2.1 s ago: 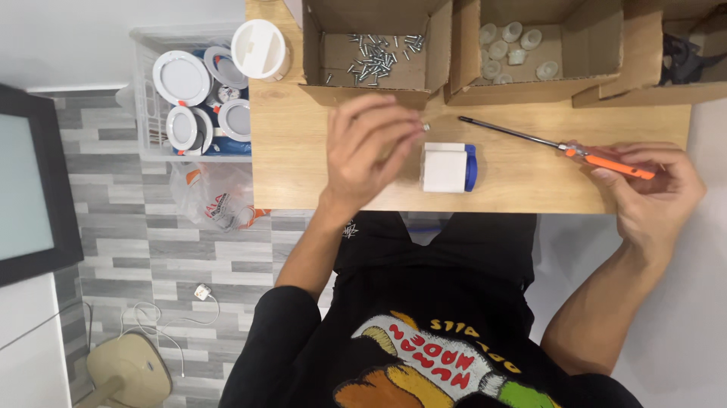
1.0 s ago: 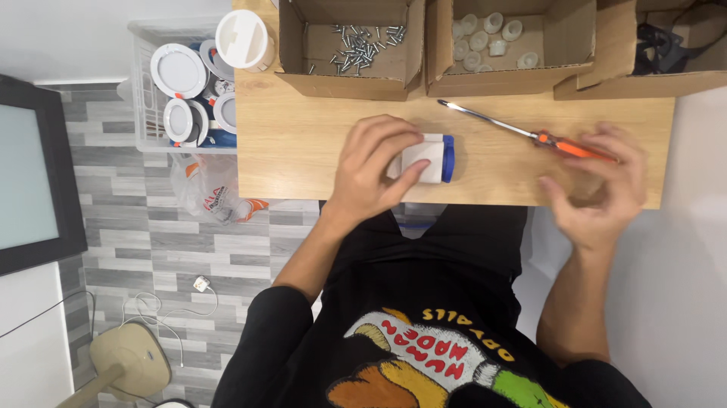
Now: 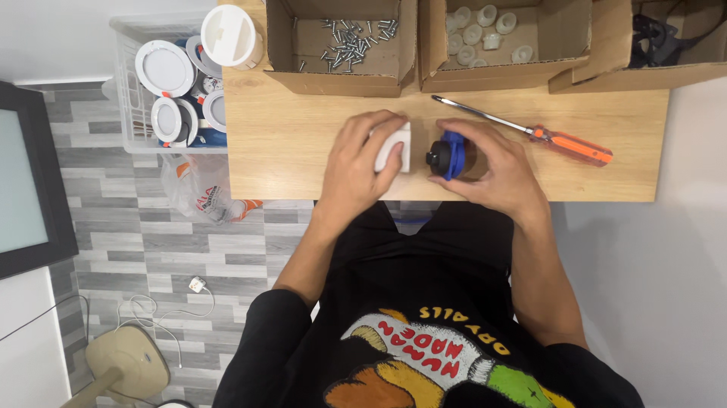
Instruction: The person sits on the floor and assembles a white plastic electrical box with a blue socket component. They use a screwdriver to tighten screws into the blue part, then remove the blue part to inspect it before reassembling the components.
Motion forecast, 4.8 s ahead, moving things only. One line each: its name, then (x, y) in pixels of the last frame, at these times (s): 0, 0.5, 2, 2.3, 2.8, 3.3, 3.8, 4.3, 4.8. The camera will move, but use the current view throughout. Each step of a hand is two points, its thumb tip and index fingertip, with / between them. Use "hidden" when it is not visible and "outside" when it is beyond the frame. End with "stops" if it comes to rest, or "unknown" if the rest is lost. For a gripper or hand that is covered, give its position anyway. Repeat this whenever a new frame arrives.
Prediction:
orange-handled screwdriver: (524, 129) (524, 129) (524, 129) (524, 129) (523, 158) (474, 205) (473, 205) (471, 208) (465, 216)
white plastic electrical box: (392, 148) (392, 144) (373, 124) stops
blue socket with flip lid: (448, 156) (460, 153) (462, 147) (452, 150) (445, 144) (431, 143) (432, 143) (431, 149) (429, 148)
left hand: (402, 144)/(406, 118) (416, 147)/(411, 117) (474, 171)/(454, 121) (452, 170)/(453, 128) (434, 152)/(441, 125) (419, 146)/(439, 110) (421, 138)/(444, 113) (424, 139)/(445, 130) (423, 138)/(441, 132)
right hand: (431, 179)/(441, 123) (440, 170)/(455, 126) (461, 168)/(496, 125) (526, 151)/(555, 126) (545, 185)/(543, 168) (483, 241)/(484, 209) (482, 240)/(482, 212) (476, 246)/(477, 215) (471, 247)/(471, 217)

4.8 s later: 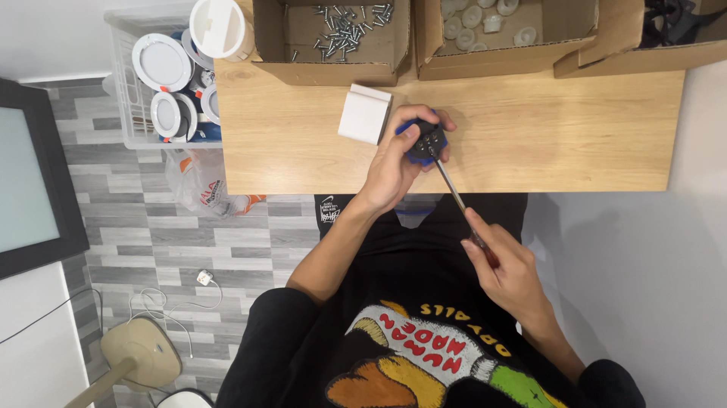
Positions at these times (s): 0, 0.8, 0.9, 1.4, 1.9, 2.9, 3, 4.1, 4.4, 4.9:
orange-handled screwdriver: (463, 210) (462, 205) (463, 205) (461, 206) (459, 210) (528, 163) (518, 156) (481, 140) (478, 145) (481, 148)
blue socket with flip lid: (423, 141) (422, 141) (424, 141) (424, 141) (424, 141) (424, 143) (426, 143) (440, 157) (439, 150) (439, 150)
left hand: (416, 130)/(434, 123) (415, 132)/(435, 124) (416, 132)/(435, 123) (417, 131)/(437, 123) (417, 130)/(435, 122) (407, 138)/(431, 97) (410, 141)/(426, 97) (456, 184)/(446, 129) (449, 177)/(439, 127) (427, 175)/(443, 121)
right hand: (468, 242)/(468, 211) (468, 240)/(467, 207) (466, 238)/(467, 207) (466, 238)/(465, 208) (466, 244)/(463, 212) (532, 197)/(539, 175) (525, 186)/(533, 169) (491, 158)/(494, 143) (491, 160)/(493, 146) (451, 182)/(462, 148)

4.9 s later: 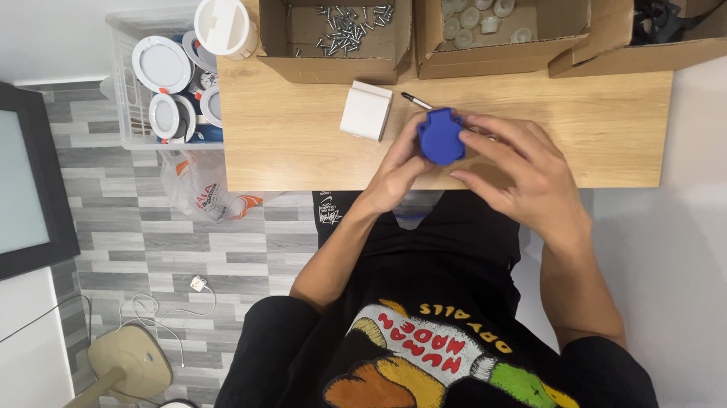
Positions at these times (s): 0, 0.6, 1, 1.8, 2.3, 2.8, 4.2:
blue socket with flip lid: (441, 137) (454, 147) (459, 157) (461, 157) (457, 153) (455, 149) (456, 144)
left hand: (429, 164)/(444, 110) (437, 172)/(458, 130) (442, 178)/(469, 141) (446, 179)/(470, 145) (440, 176)/(463, 137) (439, 172)/(462, 130) (447, 157)/(460, 118)
right hand: (453, 169)/(464, 134) (454, 172)/(463, 134) (464, 138)/(467, 127) (476, 92)/(478, 122) (480, 99)/(479, 118) (459, 154)/(462, 121) (448, 170)/(465, 124)

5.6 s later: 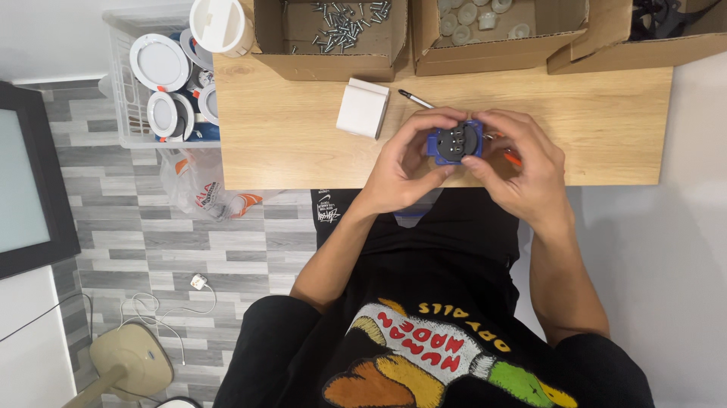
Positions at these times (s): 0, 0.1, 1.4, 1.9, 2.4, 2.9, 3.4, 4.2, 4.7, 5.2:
blue socket with flip lid: (456, 143) (456, 142) (454, 149) (454, 146) (456, 147) (459, 144) (469, 141) (472, 156) (474, 160) (454, 185)
left hand: (457, 167)/(457, 120) (456, 166)/(457, 122) (468, 176)/(466, 117) (469, 172)/(467, 121) (474, 174)/(470, 128) (467, 171)/(452, 114) (461, 165)/(452, 113) (473, 193)/(465, 125) (480, 194)/(468, 131) (456, 155)/(445, 151)
right hand: (464, 156)/(481, 116) (463, 155)/(478, 117) (481, 142)/(473, 162) (487, 153)/(478, 136) (477, 155)/(479, 128) (484, 158)/(495, 118) (463, 169)/(494, 119) (456, 183)/(505, 135) (456, 185)/(496, 130) (439, 214)/(469, 159)

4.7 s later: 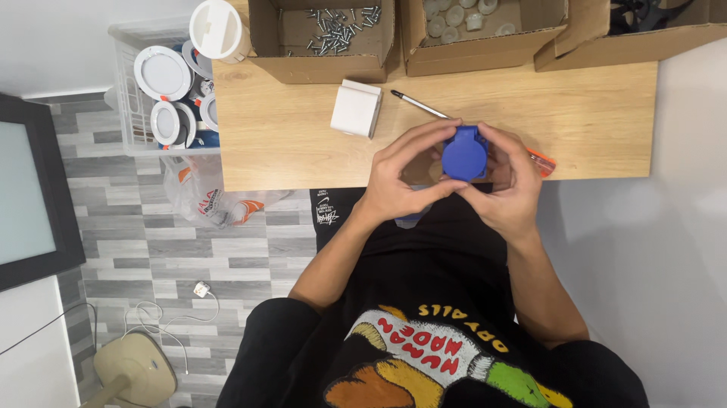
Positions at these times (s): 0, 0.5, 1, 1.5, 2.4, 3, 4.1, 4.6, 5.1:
blue socket with flip lid: (465, 155) (447, 181) (443, 210) (455, 247) (452, 255) (454, 225) (354, 68) hidden hidden
left hand: (470, 187)/(456, 127) (446, 150)/(435, 147) (436, 168)/(440, 168) (459, 299)/(457, 251) (451, 289)/(454, 240) (448, 259)/(449, 235) (380, 109)/(333, 29) unknown
right hand: (449, 181)/(485, 126) (434, 211)/(461, 156) (431, 237)/(458, 186) (444, 268)/(479, 204) (456, 252)/(461, 269) (465, 237)/(480, 184) (426, 187)/(423, 180) (416, 177)/(413, 168) (417, 174)/(417, 165)

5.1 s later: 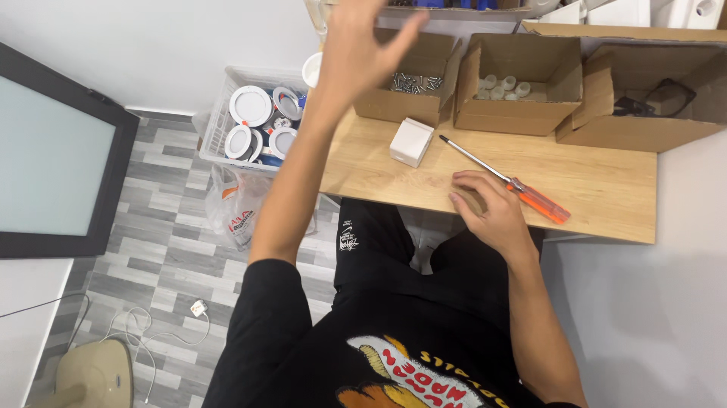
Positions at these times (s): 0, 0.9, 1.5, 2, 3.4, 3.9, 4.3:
white plastic electrical box: (411, 142) (412, 149) (463, 171) (460, 171) (462, 184) (459, 180) (457, 179)
left hand: (423, 29)/(419, 8) (431, 172)/(405, 128) (459, 199)/(445, 138) (447, 189)/(451, 148) (452, 206)/(452, 153) (450, 205)/(452, 155) (448, 201)/(448, 153)
right hand: (454, 194)/(455, 186) (447, 188)/(451, 174) (460, 197)/(484, 153) (457, 202)/(481, 148) (475, 195)/(478, 163) (471, 195)/(476, 163) (469, 200)/(481, 152)

